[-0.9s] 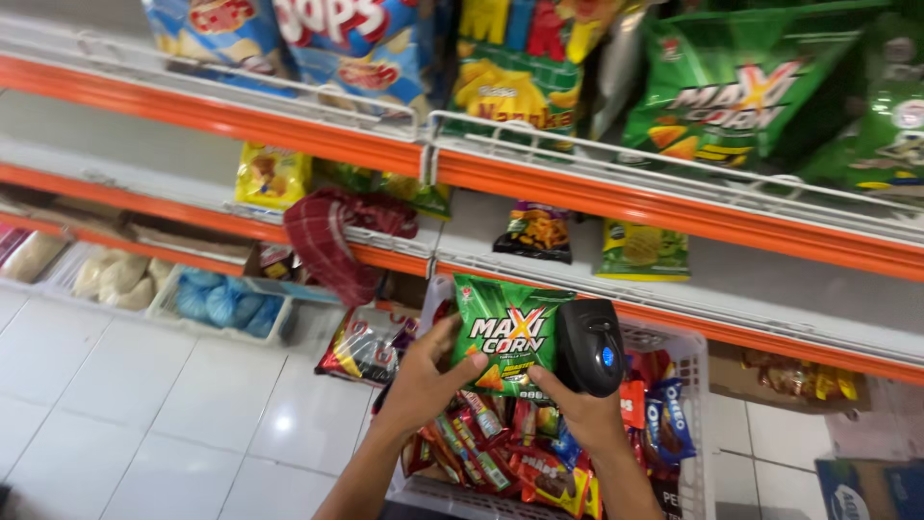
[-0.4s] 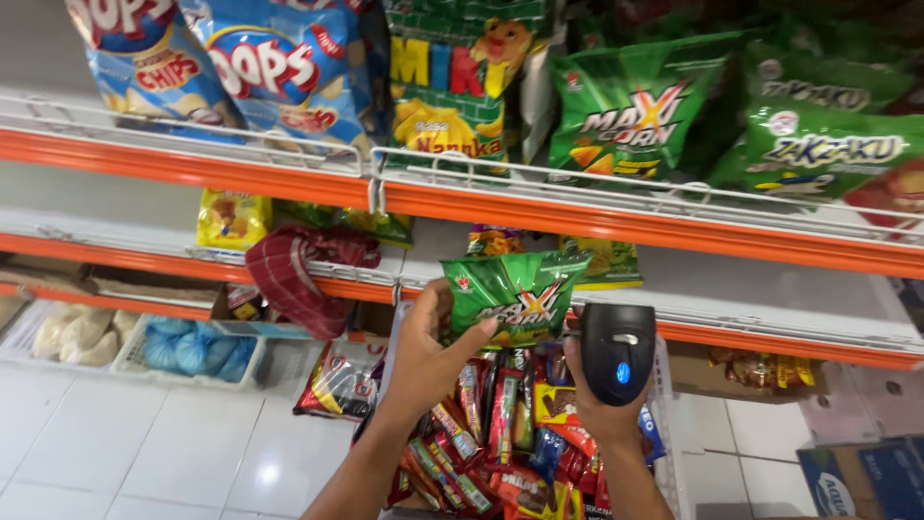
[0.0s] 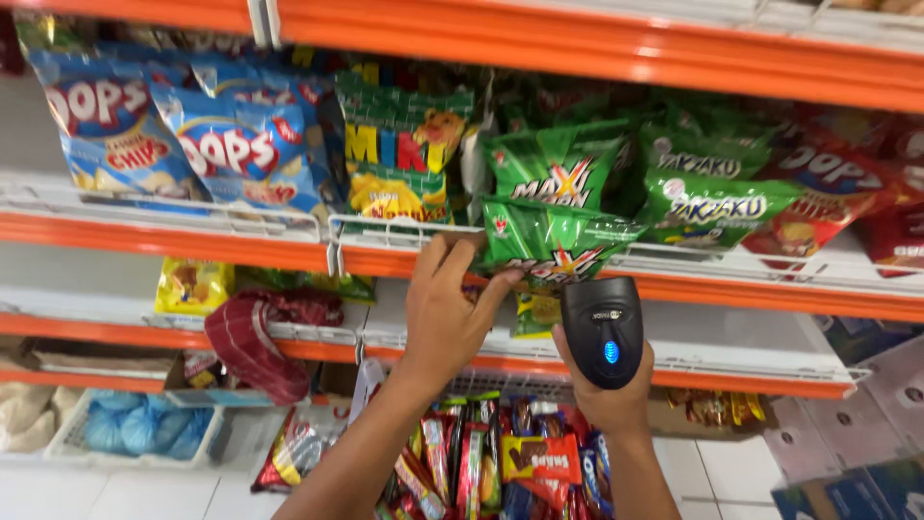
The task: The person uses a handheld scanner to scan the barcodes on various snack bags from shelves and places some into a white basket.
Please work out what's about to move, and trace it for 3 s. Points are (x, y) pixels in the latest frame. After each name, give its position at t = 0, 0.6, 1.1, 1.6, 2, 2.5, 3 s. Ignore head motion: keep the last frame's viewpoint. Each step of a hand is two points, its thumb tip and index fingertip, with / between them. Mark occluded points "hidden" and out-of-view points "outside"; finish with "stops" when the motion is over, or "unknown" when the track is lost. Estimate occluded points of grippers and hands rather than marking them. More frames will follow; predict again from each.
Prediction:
green Maxi Corn snack bag: (556, 248) (550, 187) (545, 179) (552, 210) hidden hidden hidden
black handheld barcode scanner: (602, 331) (600, 253) (576, 255) (569, 388) (519, 420) (486, 446) (531, 418)
left hand: (514, 274)/(485, 239) (529, 215)/(495, 203) (530, 219)/(491, 207) (434, 390)/(431, 368) (431, 459)/(431, 423) (427, 440)/(431, 422) (357, 431)/(347, 389)
right hand: (558, 335)/(575, 324) (568, 271)/(589, 251) (568, 280)/(584, 230) (536, 400)/(546, 379) (504, 431)/(513, 416) (481, 450)/(497, 431) (521, 432)/(537, 419)

